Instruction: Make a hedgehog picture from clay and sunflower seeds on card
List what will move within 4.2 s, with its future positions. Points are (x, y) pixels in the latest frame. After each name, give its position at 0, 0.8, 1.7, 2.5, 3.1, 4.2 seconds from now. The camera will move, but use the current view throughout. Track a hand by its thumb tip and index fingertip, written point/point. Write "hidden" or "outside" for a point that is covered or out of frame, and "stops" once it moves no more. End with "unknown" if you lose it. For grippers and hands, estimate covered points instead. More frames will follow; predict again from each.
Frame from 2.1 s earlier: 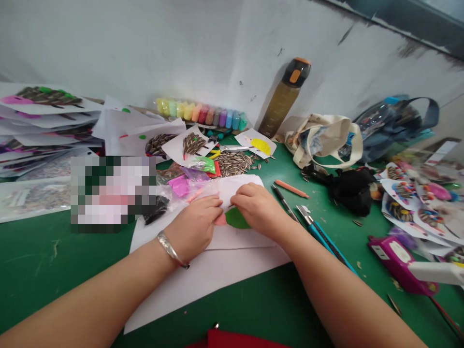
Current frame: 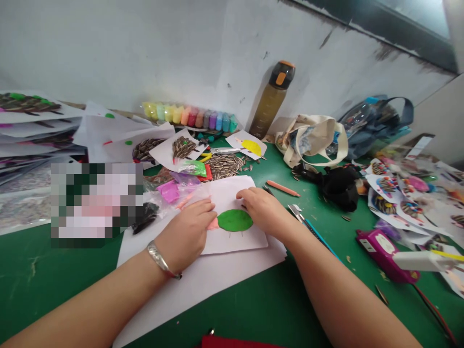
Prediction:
small white card with green and pink clay hedgehog: (233, 221) (234, 220) (234, 220) (230, 228) (224, 223) (226, 224)
left hand: (206, 221)/(220, 222) (204, 220)/(221, 221) (204, 220)/(220, 215) (200, 220)/(217, 220) (198, 229)/(210, 240) (197, 230)/(209, 242)
right hand: (248, 201)/(238, 200) (266, 218)/(250, 210) (265, 230)/(246, 215) (241, 234)/(233, 238) (222, 236)/(214, 236) (228, 232)/(227, 239)

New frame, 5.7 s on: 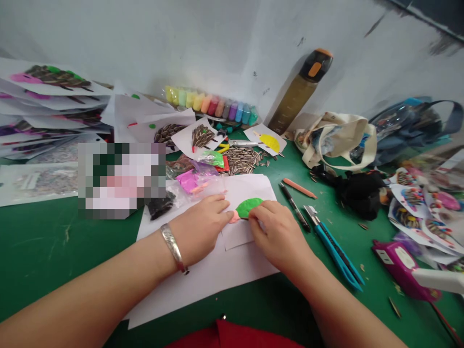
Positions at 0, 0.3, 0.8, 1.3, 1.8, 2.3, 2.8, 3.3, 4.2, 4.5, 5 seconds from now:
thin clay sculpting stick: hidden hidden (246, 225) (246, 227) (245, 226) (239, 226) (240, 224) (260, 221) hidden hidden hidden
left hand: (220, 220)/(235, 222) (220, 223)/(238, 218) (221, 224)/(240, 215) (224, 222)/(243, 214) (226, 222)/(241, 217) (222, 221)/(241, 214) (219, 226)/(239, 212) (229, 222)/(240, 219) (229, 222)/(236, 215) stops
right hand: (251, 218)/(251, 225) (246, 222)/(244, 227) (254, 222)/(253, 230) (254, 226)/(252, 233) (252, 224)/(251, 232) (246, 224)/(242, 228) (249, 224)/(246, 230) (247, 219)/(236, 223) (243, 218)/(229, 220) stops

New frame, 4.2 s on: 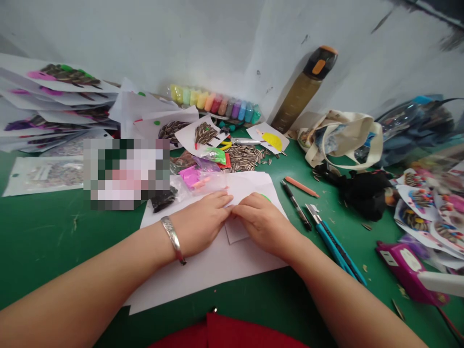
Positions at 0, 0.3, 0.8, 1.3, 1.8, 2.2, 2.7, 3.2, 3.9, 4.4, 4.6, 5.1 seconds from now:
thin clay sculpting stick: hidden hidden hidden (267, 208) (243, 234) (245, 228) hidden hidden hidden hidden hidden hidden
left hand: (229, 217)/(237, 211) (229, 217)/(239, 211) (229, 217)/(239, 211) (229, 217)/(240, 214) (225, 216)/(243, 211) (221, 218)/(241, 211) (241, 208)/(242, 201) (242, 208)/(242, 200) (234, 204)/(238, 207) stops
right hand: (243, 214)/(229, 215) (242, 214)/(228, 215) (244, 213)/(229, 215) (255, 203)/(249, 207) (250, 233)/(245, 241) (252, 230)/(245, 233) (248, 231)/(245, 237) (249, 231)/(246, 237) (256, 222)/(243, 220) (239, 213)/(234, 218) stops

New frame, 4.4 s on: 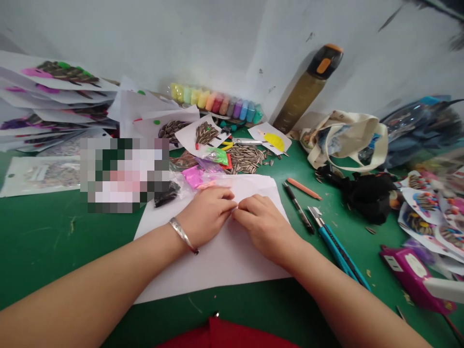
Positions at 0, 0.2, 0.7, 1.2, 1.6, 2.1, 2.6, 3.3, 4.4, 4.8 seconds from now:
left hand: (235, 207)/(240, 213) (235, 208)/(240, 213) (235, 209)/(239, 213) (235, 208)/(239, 214) (228, 209)/(239, 217) (218, 218)/(239, 211) (218, 220)/(239, 213) (219, 221)/(240, 213) (218, 224)/(241, 213) (221, 227)/(240, 216)
right hand: (240, 216)/(235, 220) (241, 216)/(237, 218) (242, 217)/(237, 219) (242, 216)/(236, 219) (255, 205)/(247, 210) (255, 225)/(243, 226) (253, 228)/(240, 230) (257, 233)/(243, 233) (260, 233)/(250, 239) (259, 233)/(251, 239)

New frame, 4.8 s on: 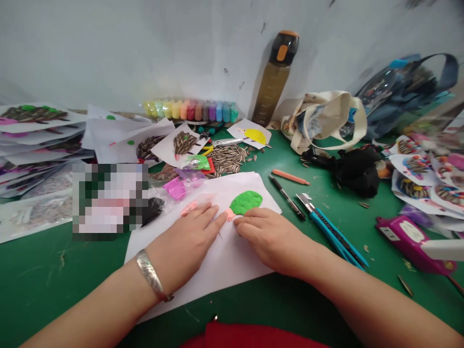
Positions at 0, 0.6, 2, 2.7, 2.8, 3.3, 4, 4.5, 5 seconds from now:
small white card with green and pink clay hedgehog: (245, 205) (244, 204) (239, 215) stops
large white paper sheets: (211, 256) (211, 256) (203, 259) (197, 262) stops
left hand: (208, 234)/(228, 219) (215, 236)/(229, 220) (216, 237)/(221, 210) stops
right hand: (247, 233)/(240, 239) (246, 233)/(239, 238) (221, 209)/(223, 211) (221, 213)/(220, 216) (221, 213)/(219, 217) (220, 214)/(217, 216) (227, 203)/(226, 210) (229, 204)/(228, 212) (232, 204)/(230, 210)

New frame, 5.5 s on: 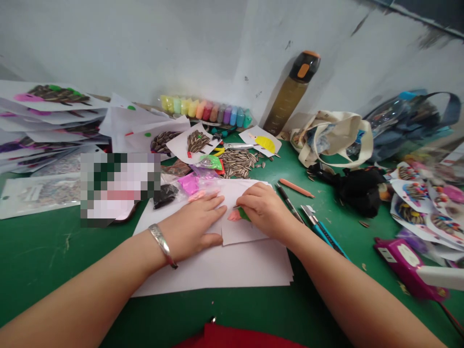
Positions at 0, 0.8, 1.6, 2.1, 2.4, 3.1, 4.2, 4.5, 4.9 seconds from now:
small white card with green and pink clay hedgehog: (245, 218) (246, 221) (247, 218) (248, 213) (249, 208) (251, 212) (252, 212) (248, 212) (245, 211)
large white paper sheets: (214, 254) (214, 254) (214, 254) (214, 254) (214, 254) (214, 254) (209, 267) (205, 270) (205, 270)
thin clay sculpting stick: hidden hidden (237, 208) (246, 201) (271, 211) (232, 246) hidden hidden hidden
left hand: (222, 238)/(228, 210) (222, 238)/(228, 210) (222, 243)/(230, 206) (228, 249)/(237, 209) (229, 250)/(236, 210) (222, 257)/(232, 212) (231, 255)/(233, 209) stops
right hand: (241, 204)/(237, 210) (234, 208)/(233, 213) (243, 202)/(237, 208) (249, 198)/(242, 202) (262, 206)/(252, 210) (245, 246)/(235, 252) (247, 239)/(236, 243) (250, 217)/(242, 222) (243, 215)/(236, 219)

